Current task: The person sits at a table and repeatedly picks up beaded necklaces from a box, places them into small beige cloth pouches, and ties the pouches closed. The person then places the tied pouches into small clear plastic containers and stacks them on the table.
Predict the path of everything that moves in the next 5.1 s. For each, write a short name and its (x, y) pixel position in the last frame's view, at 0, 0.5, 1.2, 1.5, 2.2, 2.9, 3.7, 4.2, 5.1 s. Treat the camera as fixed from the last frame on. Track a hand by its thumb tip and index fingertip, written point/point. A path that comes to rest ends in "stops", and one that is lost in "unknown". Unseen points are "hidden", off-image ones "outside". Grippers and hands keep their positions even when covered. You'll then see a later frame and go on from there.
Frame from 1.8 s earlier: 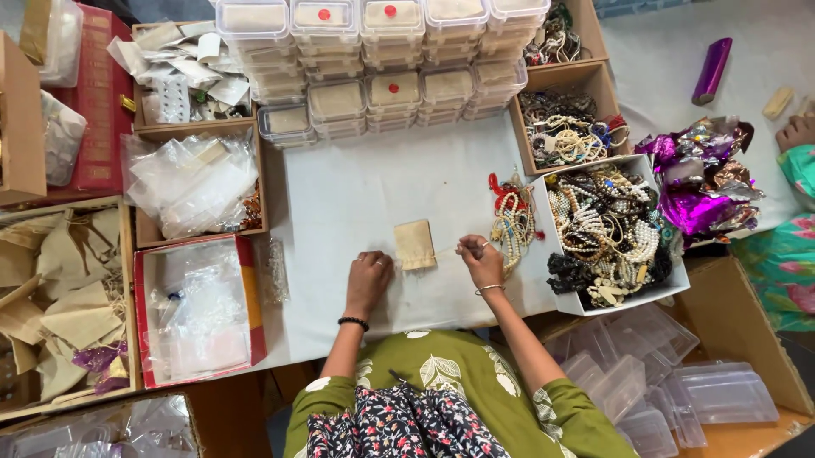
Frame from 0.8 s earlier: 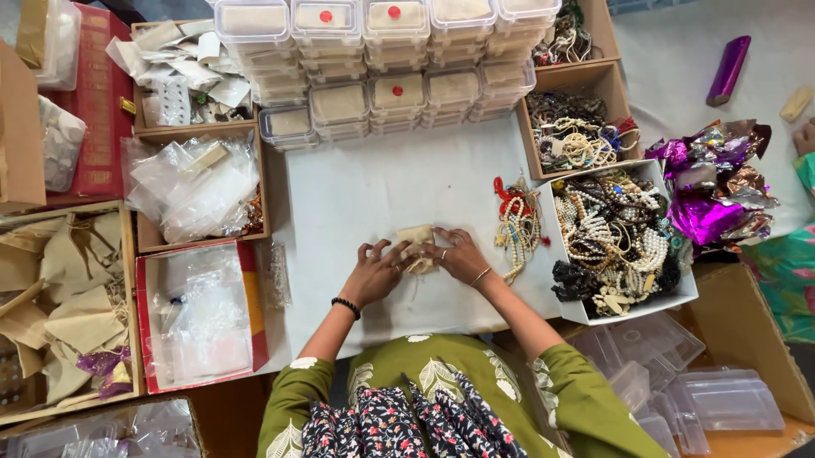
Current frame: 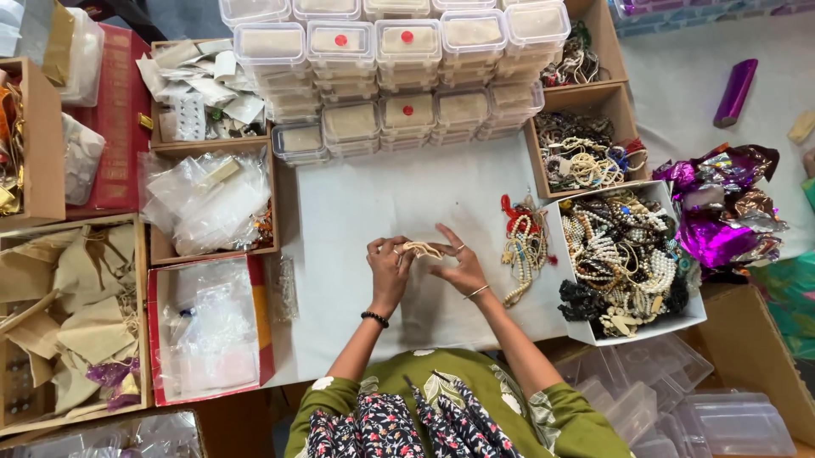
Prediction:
beige cloth drawstring pouch: (416, 251) (420, 267) (416, 267) (414, 263) (429, 244) (439, 243) (449, 262) (427, 232) (421, 245)
small clear plastic container: hidden hidden hidden hidden hidden (208, 401) (393, 239) (421, 236) (421, 241)
left hand: (414, 253)/(415, 248) (409, 269)/(399, 279) (410, 275)/(401, 269) (359, 272)/(363, 273) outside/(207, 457) (198, 411)/(187, 414) (392, 279)/(404, 262) (418, 273)/(425, 265) (423, 273)/(424, 252)
right hand: (430, 267)/(437, 230) (426, 271)/(441, 253) (420, 278)/(421, 259) (414, 273)/(413, 262) (427, 251)/(428, 241) (435, 249)/(437, 239) (448, 266)/(448, 258) (430, 240)/(425, 230) (413, 280)/(412, 258)

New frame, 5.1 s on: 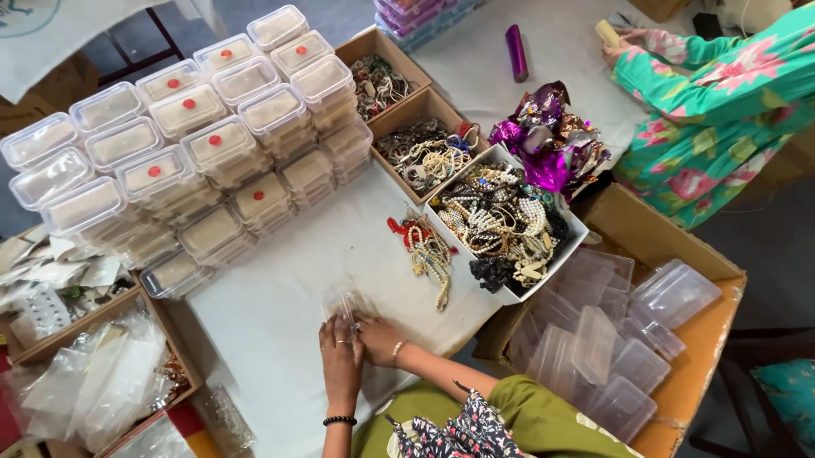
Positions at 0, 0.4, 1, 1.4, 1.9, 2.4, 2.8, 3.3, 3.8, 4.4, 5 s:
beige cloth drawstring pouch: (348, 312) (339, 314) (342, 313) (317, 306) (171, 276) (178, 263) (164, 269) (154, 274) stops
small clear plastic container: (346, 308) (337, 312) (343, 313) (319, 305) (174, 276) (180, 264) (165, 271) (155, 275) stops
bunch of red, cream and dark bead necklaces: (427, 252) (427, 252) (427, 252) (427, 252) (427, 252) (427, 252) (427, 252) (427, 252) (411, 228) (385, 257) (321, 262)
left hand: (357, 339)/(348, 319) (347, 350)/(347, 325) (343, 340)/(339, 330) (330, 337)/(307, 329) (326, 344)/(308, 335) (300, 325)/(275, 312) (209, 282)/(176, 261) (226, 290)/(195, 276) (342, 321)/(327, 304) stops
right hand: (359, 347)/(348, 327) (356, 321)/(340, 306) (364, 322)/(362, 317) (340, 304)/(337, 300) (206, 289)/(189, 280) (351, 318)/(338, 313) (366, 323)/(352, 320) (369, 328)/(355, 324) (391, 268)/(402, 236) (417, 256)/(406, 235) (417, 233)/(417, 221)

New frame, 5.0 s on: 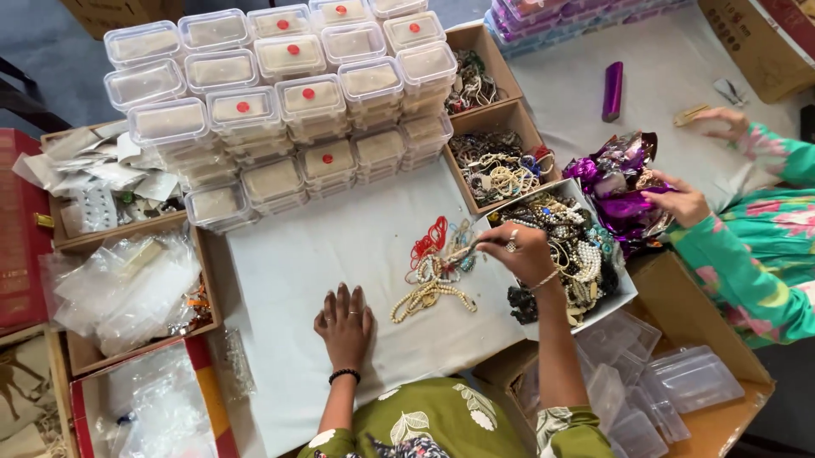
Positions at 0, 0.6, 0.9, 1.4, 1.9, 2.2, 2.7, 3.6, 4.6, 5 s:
bunch of red, cream and dark bead necklaces: (434, 266) (427, 268) (457, 285) stops
thin cream bead necklace: hidden (363, 279) (346, 285) (427, 248) (385, 265) (398, 263) (404, 265) (382, 273) (321, 299) (337, 304)
left hand: (365, 309)/(354, 287) (360, 306)/(344, 285) (378, 294)/(350, 281) (374, 242)/(409, 231) (329, 255)/(366, 242) (353, 264)/(377, 291) (384, 249)/(411, 264) (383, 286)/(378, 278) outside/(192, 452) outside
right hand: (477, 247)/(481, 236) (458, 258)/(448, 241) (452, 265)/(454, 261) (451, 237)/(442, 231) (390, 286)/(378, 233) (428, 246)/(415, 231) (421, 242)/(421, 234) (391, 284)/(373, 259) (320, 301)/(311, 287) (331, 307)/(328, 298)

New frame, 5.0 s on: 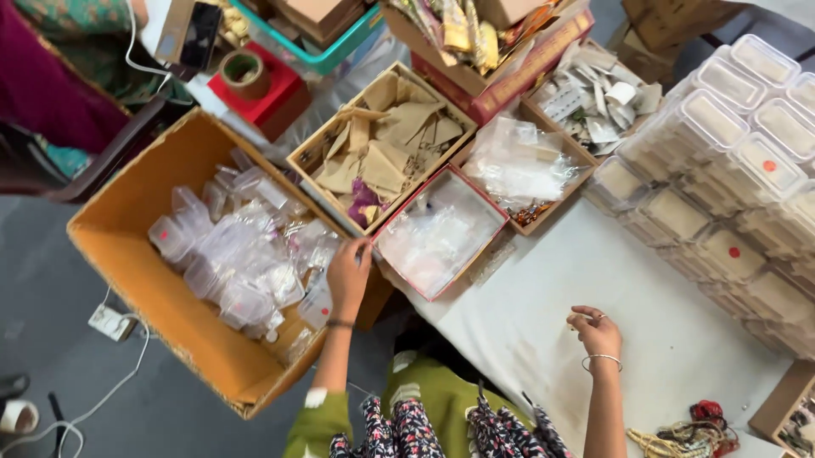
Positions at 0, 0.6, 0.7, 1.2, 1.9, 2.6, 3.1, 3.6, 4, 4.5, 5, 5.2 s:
thin cream bead necklace: (576, 321) (589, 346) (583, 336) (599, 358) (619, 357) (628, 350) hidden hidden hidden hidden hidden hidden
beige cloth drawstring pouch: (386, 169) (386, 169) (392, 160) (385, 164) (600, 329) (614, 345) (612, 343) (599, 338) (599, 338) (595, 333) stops
left hand: (369, 245)/(368, 240) (396, 173)/(393, 171) (396, 173)/(392, 173) (398, 160)/(395, 161) (606, 333)/(597, 330) (610, 341)/(603, 338) (619, 356)/(619, 331) (551, 338)/(571, 329) (542, 335)/(546, 328) (569, 348)/(568, 343) (571, 338)/(573, 332) (588, 334)/(583, 322)
right hand: (572, 318)/(575, 309) (587, 338)/(586, 329) (586, 334)/(583, 325) (597, 350)/(591, 343) (613, 351)/(618, 350) (631, 349)/(642, 341) (624, 355)/(631, 354) (619, 406)/(618, 395) (608, 382)/(609, 378) (588, 359)/(583, 348) (597, 356)/(605, 337) (601, 349)/(606, 339)

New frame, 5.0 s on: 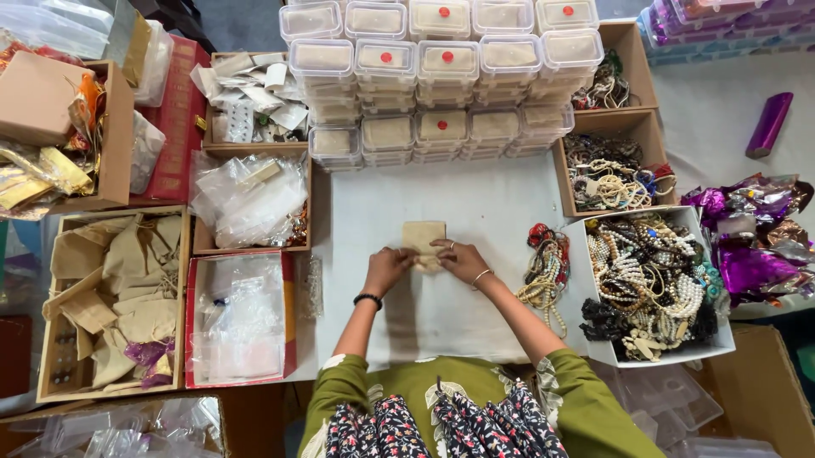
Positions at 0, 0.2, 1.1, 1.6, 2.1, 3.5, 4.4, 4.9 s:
left hand: (417, 264)/(416, 259) (421, 252)/(412, 247) (415, 257)/(414, 254) (407, 254)/(402, 253) (408, 254)/(406, 259) (233, 426)/(243, 405) outside (240, 448)/outside
right hand: (439, 260)/(432, 242) (437, 252)/(434, 243) (451, 255)/(450, 255) (439, 247)/(448, 246) (430, 260)/(421, 250) unknown

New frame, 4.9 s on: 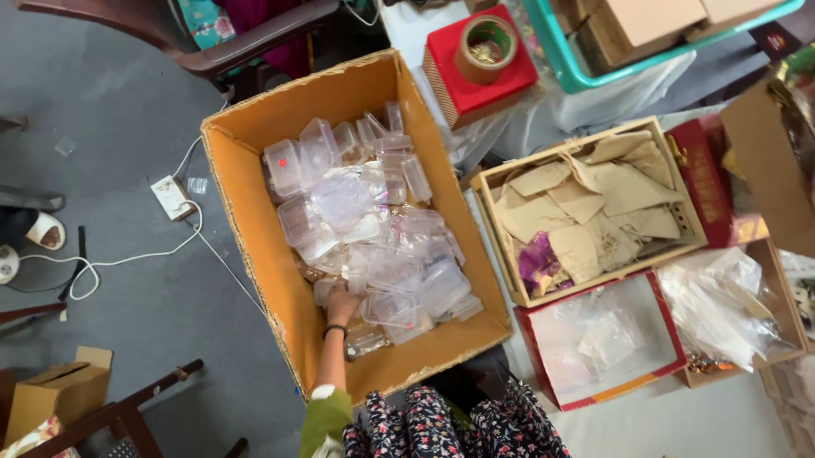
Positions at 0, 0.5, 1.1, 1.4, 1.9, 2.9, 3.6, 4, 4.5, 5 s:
beige cloth drawstring pouch: hidden outside (595, 450) outside outside outside outside outside outside outside
clear plastic container with red dot: (334, 293) (447, 263) (654, 435) outside outside outside outside outside outside outside
left hand: (366, 290)/(348, 283) (432, 282)/(447, 243) outside/(663, 404) outside/(683, 449) outside/(700, 454) outside outside outside outside outside

